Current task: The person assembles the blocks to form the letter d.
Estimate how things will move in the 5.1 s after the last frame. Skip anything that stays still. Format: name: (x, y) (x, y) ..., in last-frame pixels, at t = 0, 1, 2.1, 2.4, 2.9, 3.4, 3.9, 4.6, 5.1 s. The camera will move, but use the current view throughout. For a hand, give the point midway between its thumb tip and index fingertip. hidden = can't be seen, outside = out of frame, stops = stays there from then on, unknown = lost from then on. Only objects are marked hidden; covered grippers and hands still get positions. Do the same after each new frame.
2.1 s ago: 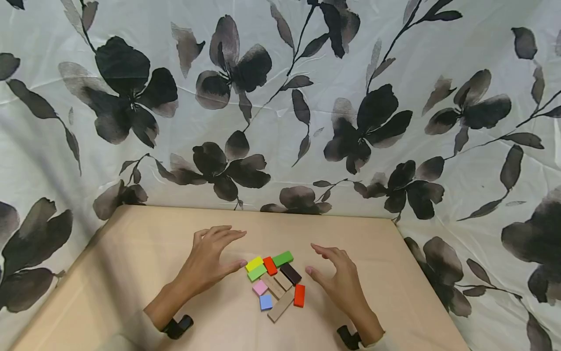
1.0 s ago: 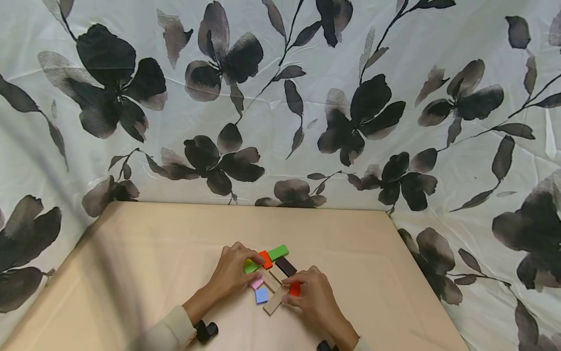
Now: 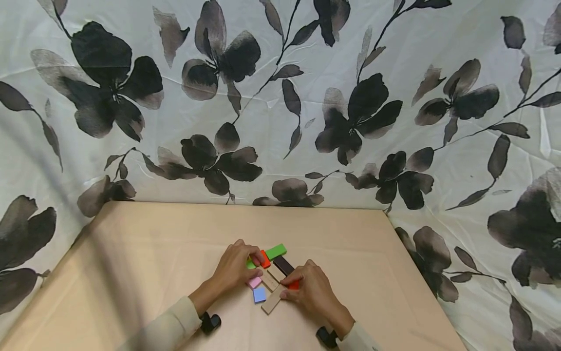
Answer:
plain wooden block: (273, 299) (294, 294) (300, 271) (299, 271) (300, 265) (300, 259) stops
plain wooden block: (268, 281) (272, 290) (284, 295) (287, 296) (297, 292) (303, 286) stops
left hand: (260, 270) (263, 283) (278, 302) (281, 304) (293, 300) (299, 292) (300, 286) stops
right hand: (278, 292) (296, 287) (301, 266) (300, 265) (300, 259) (299, 252) stops

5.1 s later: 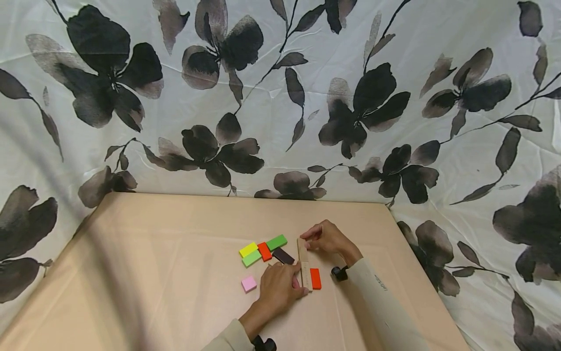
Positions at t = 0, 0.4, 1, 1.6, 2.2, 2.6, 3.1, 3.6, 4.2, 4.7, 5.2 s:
bright green block: (277, 242) (277, 242) (277, 242) (279, 240) (290, 233) (295, 234) (294, 229) (294, 232) (298, 233) stops
left hand: (303, 279) (303, 279) (281, 251) (274, 242) (285, 231) (291, 231) (289, 227) (290, 231) (294, 231) stops
right hand: (303, 244) (304, 242) (304, 264) (302, 267) (303, 267) (303, 267) (303, 267) (303, 267) (301, 272) (302, 272) (303, 268)

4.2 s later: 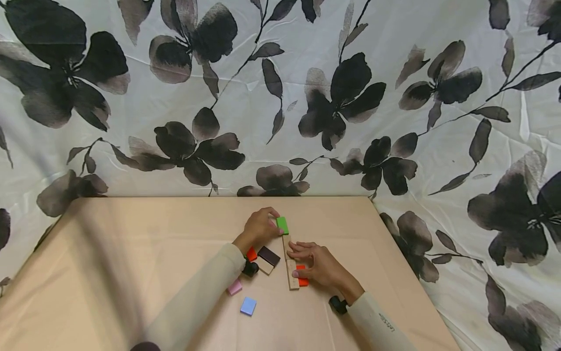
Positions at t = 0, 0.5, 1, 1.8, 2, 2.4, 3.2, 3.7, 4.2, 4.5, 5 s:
dark brown block: (268, 256) (268, 256) (268, 256) (272, 252) (272, 252) (270, 233) (272, 211) (278, 206) stops
left hand: (279, 225) (281, 227) (282, 224) (264, 250) (264, 247) (264, 229) (269, 211) (275, 205) stops

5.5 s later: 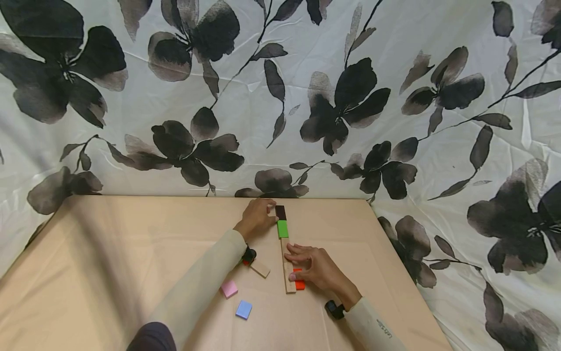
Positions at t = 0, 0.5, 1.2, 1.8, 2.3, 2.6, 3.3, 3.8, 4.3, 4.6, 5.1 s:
left hand: (275, 212) (273, 213) (272, 217) (273, 218) (273, 220) (273, 221) (272, 222) (271, 239) (273, 243) (273, 244) (274, 260)
right hand: (285, 268) (289, 240) (282, 220) (281, 220) (281, 221) (281, 221) (282, 221) (287, 230) (286, 237) (286, 237) (289, 253)

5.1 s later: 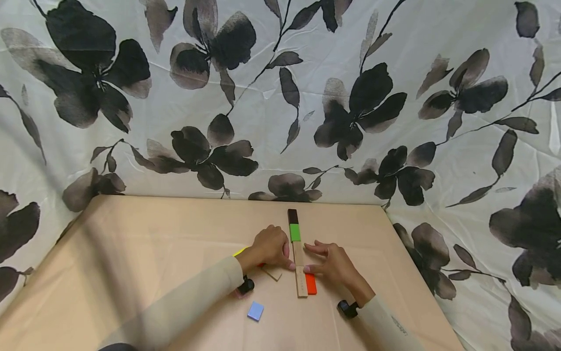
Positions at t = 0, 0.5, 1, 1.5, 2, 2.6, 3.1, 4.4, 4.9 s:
red block: (260, 259) (260, 259) (260, 259) (260, 259) (260, 259) (260, 259) (260, 259) (262, 251) (268, 247)
left hand: (287, 265) (288, 268) (288, 268) (288, 268) (289, 268) (288, 265) (274, 257) (261, 252) (269, 251)

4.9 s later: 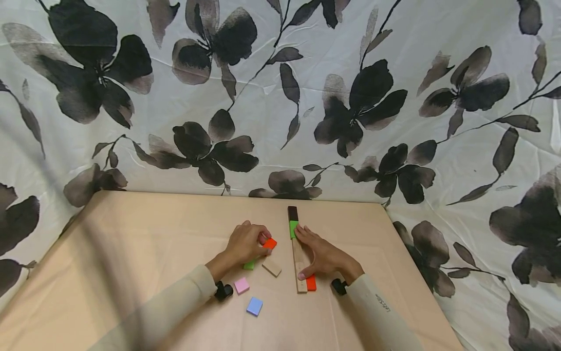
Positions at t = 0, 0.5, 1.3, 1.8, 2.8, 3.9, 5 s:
red block: (268, 244) (277, 242) (284, 239) stops
yellow block: (238, 245) (238, 245) (238, 245) (238, 245) (238, 245) hidden (260, 240)
left hand: (269, 248) (274, 243) (283, 240) (283, 239) (282, 239) (263, 235) (257, 242)

